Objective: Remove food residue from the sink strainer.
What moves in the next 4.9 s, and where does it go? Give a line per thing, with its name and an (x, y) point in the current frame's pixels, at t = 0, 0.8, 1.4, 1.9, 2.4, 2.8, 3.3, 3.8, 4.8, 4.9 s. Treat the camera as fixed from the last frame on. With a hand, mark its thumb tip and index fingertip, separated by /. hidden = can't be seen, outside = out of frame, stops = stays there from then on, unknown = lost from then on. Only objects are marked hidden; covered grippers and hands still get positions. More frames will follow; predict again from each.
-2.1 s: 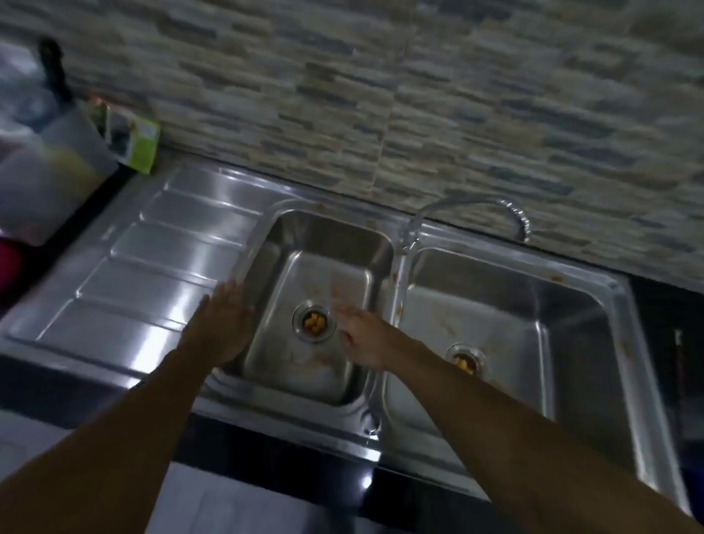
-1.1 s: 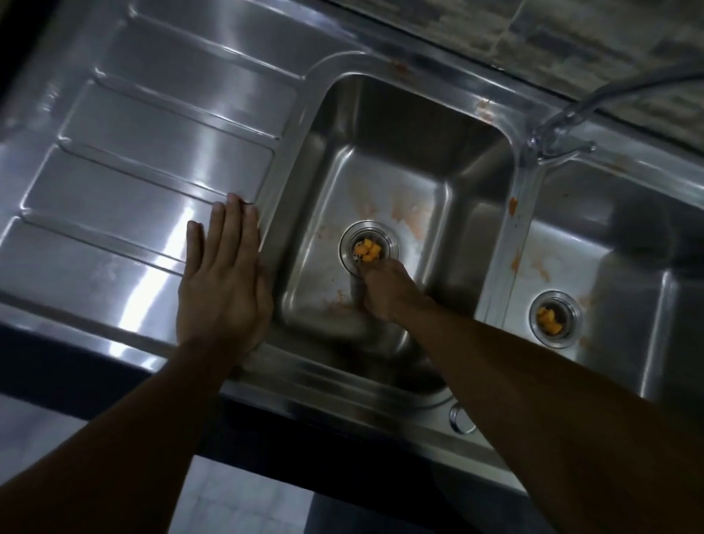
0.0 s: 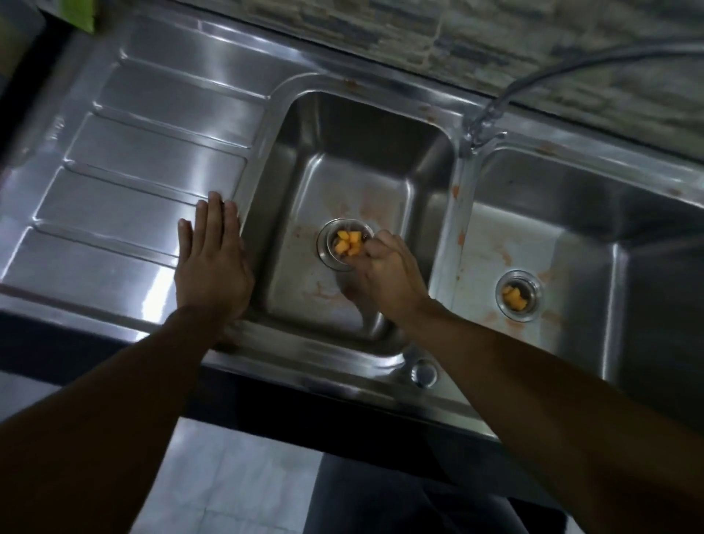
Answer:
metal sink strainer basket: (350, 242) (540, 307) (492, 305) (494, 312) (484, 313) stops
metal sink strainer basket: (517, 296) (517, 296) (517, 296) (517, 296) (519, 294) (520, 292) (523, 293) (568, 323) (560, 336) (560, 336)
left hand: (241, 245)/(224, 204) (479, 338)/(481, 308) (479, 320)/(487, 288) (471, 320)/(487, 291) (471, 321)/(486, 293) (471, 321)/(482, 298) (475, 320)/(481, 300) (474, 321)/(479, 305) (598, 401)/(577, 367) (610, 400)/(581, 367)
right hand: (354, 273)/(349, 263) (540, 332)/(536, 328) (496, 330)/(495, 325) (500, 312)/(496, 314) (513, 318)/(511, 310) (511, 315)/(506, 308) (527, 314)/(527, 300) (566, 330)/(564, 331) outside outside

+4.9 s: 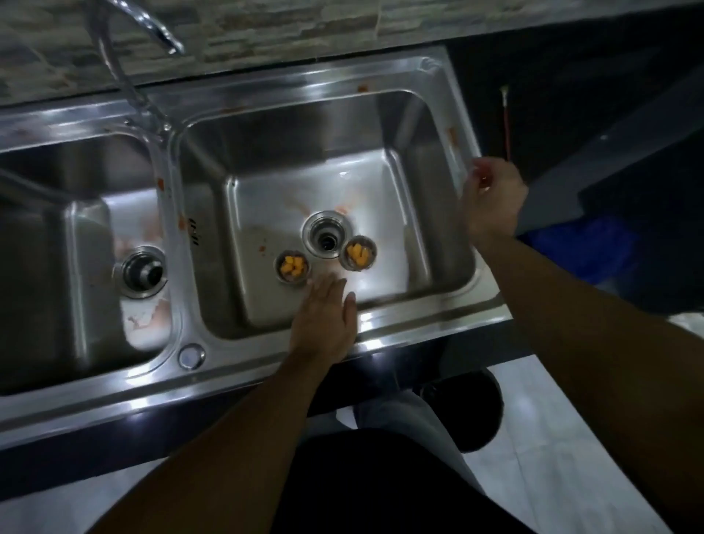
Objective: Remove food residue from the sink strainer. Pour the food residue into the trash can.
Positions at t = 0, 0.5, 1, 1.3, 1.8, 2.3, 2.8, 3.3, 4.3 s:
metal sink strainer basket: (293, 268) (293, 268) (293, 268) (295, 265) (295, 267) (316, 259) (489, 298) (542, 396) (463, 395)
thin red paintbrush: (507, 138) (516, 146) (402, 186) (399, 258) (391, 280) (397, 290) (601, 425) (659, 526) (509, 463)
left hand: (352, 295)/(343, 277) (348, 289)/(347, 274) (339, 290)/(338, 277) (303, 274)/(299, 261) (309, 290)/(286, 250) (329, 287)/(324, 245) (523, 359)/(518, 299) (569, 452)/(577, 403) (478, 422)/(490, 394)
right hand: (481, 175)/(475, 161) (505, 159)/(514, 154) (414, 213)/(406, 182) (397, 264)/(391, 257) (390, 284)/(384, 278) (393, 277)/(386, 265) (595, 409)/(590, 385) (647, 503)/(650, 481) (500, 445)/(504, 433)

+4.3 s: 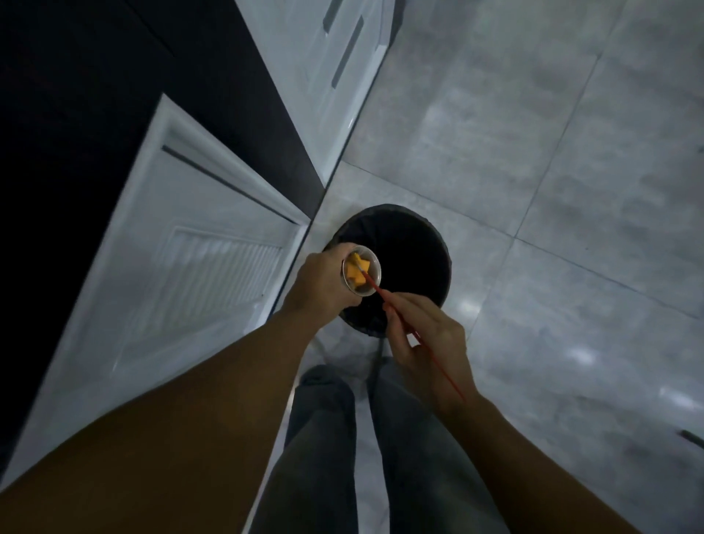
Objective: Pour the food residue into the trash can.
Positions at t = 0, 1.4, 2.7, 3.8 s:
metal sink strainer basket: (361, 271) (367, 287) (370, 289) (364, 292)
thin red paintbrush: (411, 330) (448, 339) (451, 348) (446, 339)
left hand: (373, 297)/(360, 248) (367, 312)/(365, 271) (374, 317)/(368, 270) (369, 319)/(364, 274)
right hand: (391, 313)/(385, 290) (429, 322)/(426, 305) (426, 329)/(420, 317) (424, 322)/(417, 309)

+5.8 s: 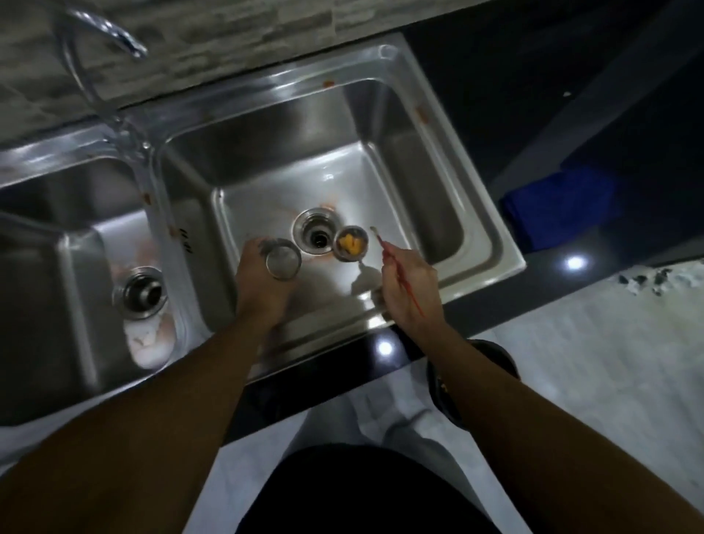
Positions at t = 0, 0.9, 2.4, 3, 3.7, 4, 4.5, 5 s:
metal sink strainer basket: (351, 243) (351, 243) (515, 271) (564, 381) (496, 382) (489, 382) stops
thin red paintbrush: (400, 275) (400, 261) (602, 334) (621, 464) (530, 445) (518, 441) (517, 436) (516, 434)
left hand: (298, 276)/(274, 244) (316, 270)/(282, 240) (543, 305)/(504, 249) (577, 413)/(569, 365) (493, 402)/(501, 374) (487, 399)/(495, 372) stops
right hand: (398, 254)/(382, 250) (388, 234)/(392, 243) (612, 322)/(609, 291) (623, 447)/(623, 426) (528, 425)/(525, 411) (514, 417)/(510, 404) (513, 414)/(508, 401) (512, 410)/(508, 399)

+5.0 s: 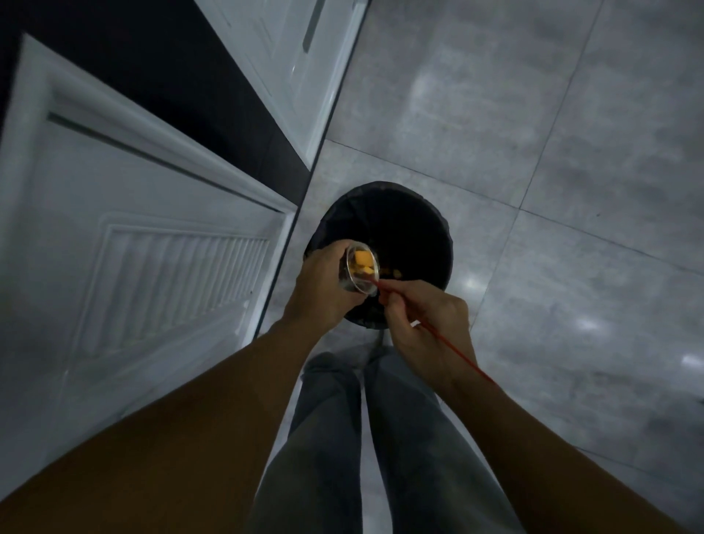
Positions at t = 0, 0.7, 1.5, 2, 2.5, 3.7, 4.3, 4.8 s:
metal sink strainer basket: (360, 269) (354, 274) (350, 274) (345, 268) (194, 278) outside outside outside
thin red paintbrush: (427, 326) (429, 327) (445, 324) (450, 327) hidden hidden hidden hidden
left hand: (374, 291)/(362, 249) (367, 297)/(356, 252) (362, 298)/(348, 255) (361, 299)/(337, 249) (251, 389)/(63, 246) outside outside outside
right hand: (397, 292)/(379, 281) (400, 297)/(385, 284) (415, 297)/(403, 284) (404, 292)/(387, 282) unknown

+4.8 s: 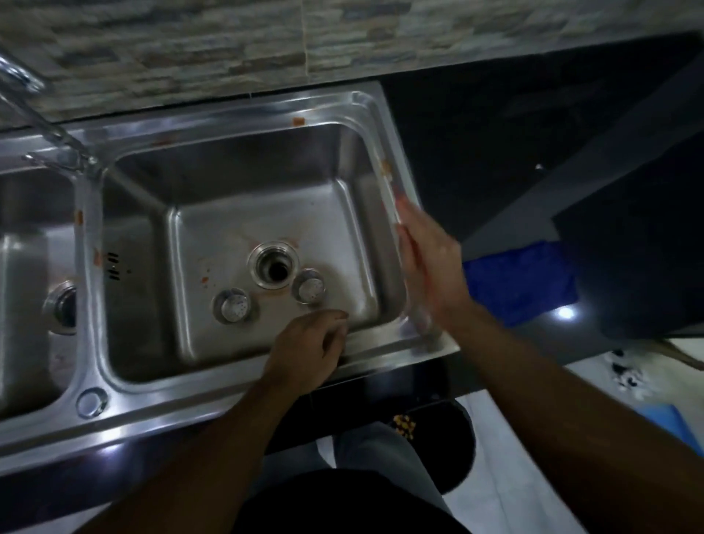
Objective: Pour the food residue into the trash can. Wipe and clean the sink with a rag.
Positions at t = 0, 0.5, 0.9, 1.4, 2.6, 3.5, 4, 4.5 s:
thin red paintbrush: (405, 220) (446, 194) (442, 195) (442, 195) (442, 195) hidden hidden hidden
blue rag: (523, 282) (523, 282) (523, 282) (516, 283) (360, 306) (72, 288) (74, 300) (73, 224)
left hand: (342, 329)/(344, 319) (379, 328)/(377, 316) (379, 327)/(379, 311) (488, 322)/(491, 286) (267, 351)/(259, 313) (15, 402)/(24, 370) (18, 407)/(34, 378) (22, 407)/(41, 380)
right hand: (404, 222)/(399, 198) (455, 193)/(437, 166) (466, 202)/(452, 162) (532, 325)/(525, 284) (396, 329)/(365, 278) (95, 319)/(64, 265) (74, 326)/(47, 278) (82, 246)/(62, 206)

